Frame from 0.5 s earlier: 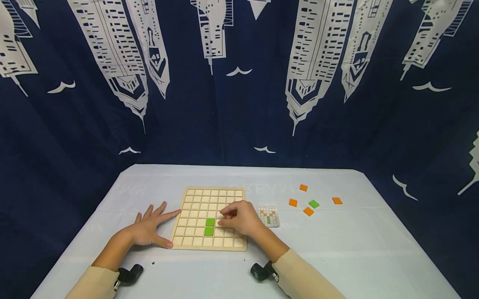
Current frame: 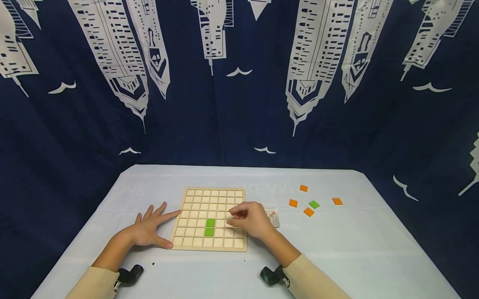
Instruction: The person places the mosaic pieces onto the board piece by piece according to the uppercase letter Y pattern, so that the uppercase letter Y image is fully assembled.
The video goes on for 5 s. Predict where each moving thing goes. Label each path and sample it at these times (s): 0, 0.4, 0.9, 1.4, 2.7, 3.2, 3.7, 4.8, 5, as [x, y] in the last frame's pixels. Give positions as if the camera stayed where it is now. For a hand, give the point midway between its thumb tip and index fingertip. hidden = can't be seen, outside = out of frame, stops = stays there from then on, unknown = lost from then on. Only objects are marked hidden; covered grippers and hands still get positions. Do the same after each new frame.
right hand: [233, 218] [241, 217] [253, 215] [267, 213] [316, 196] [327, 194] [323, 200] [318, 205] [318, 205]

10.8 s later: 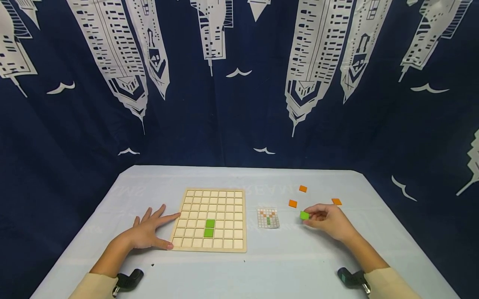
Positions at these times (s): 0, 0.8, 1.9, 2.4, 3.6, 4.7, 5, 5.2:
green square mosaic tile: [305, 215] [292, 221] [264, 222] [253, 222] [233, 218] [219, 216] [216, 214] [215, 213]
right hand: [310, 218] [298, 225] [270, 227] [259, 227] [239, 221] [224, 219] [221, 217] [220, 216]

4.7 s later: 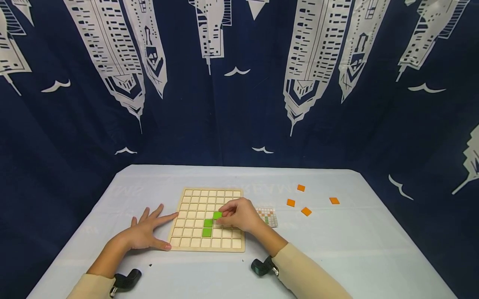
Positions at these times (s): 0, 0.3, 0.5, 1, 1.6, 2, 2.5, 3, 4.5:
right hand: [223, 218] [220, 216] [219, 215] [217, 215] [216, 216] [215, 216] [215, 216] [215, 216] [231, 212]

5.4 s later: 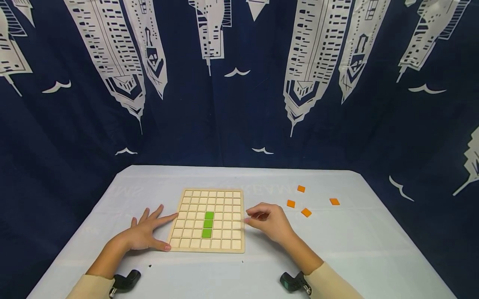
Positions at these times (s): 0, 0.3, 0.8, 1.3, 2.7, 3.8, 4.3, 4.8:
right hand: [250, 217] [258, 218] [273, 218] [288, 217] [325, 202] [336, 197] [338, 198] [337, 201]

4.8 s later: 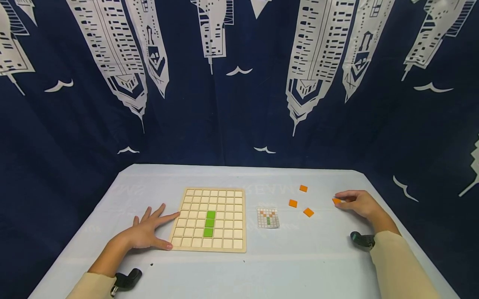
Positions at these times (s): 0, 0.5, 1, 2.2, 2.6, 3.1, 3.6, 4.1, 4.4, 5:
orange square mosaic tile: [337, 201] [337, 201] [337, 201] [337, 201] [334, 203] [333, 204] [330, 206] [324, 208] [318, 211] [305, 214]
right hand: [340, 201] [341, 203] [341, 203] [341, 204] [339, 204] [338, 207] [334, 209] [328, 212] [322, 214] [310, 217]

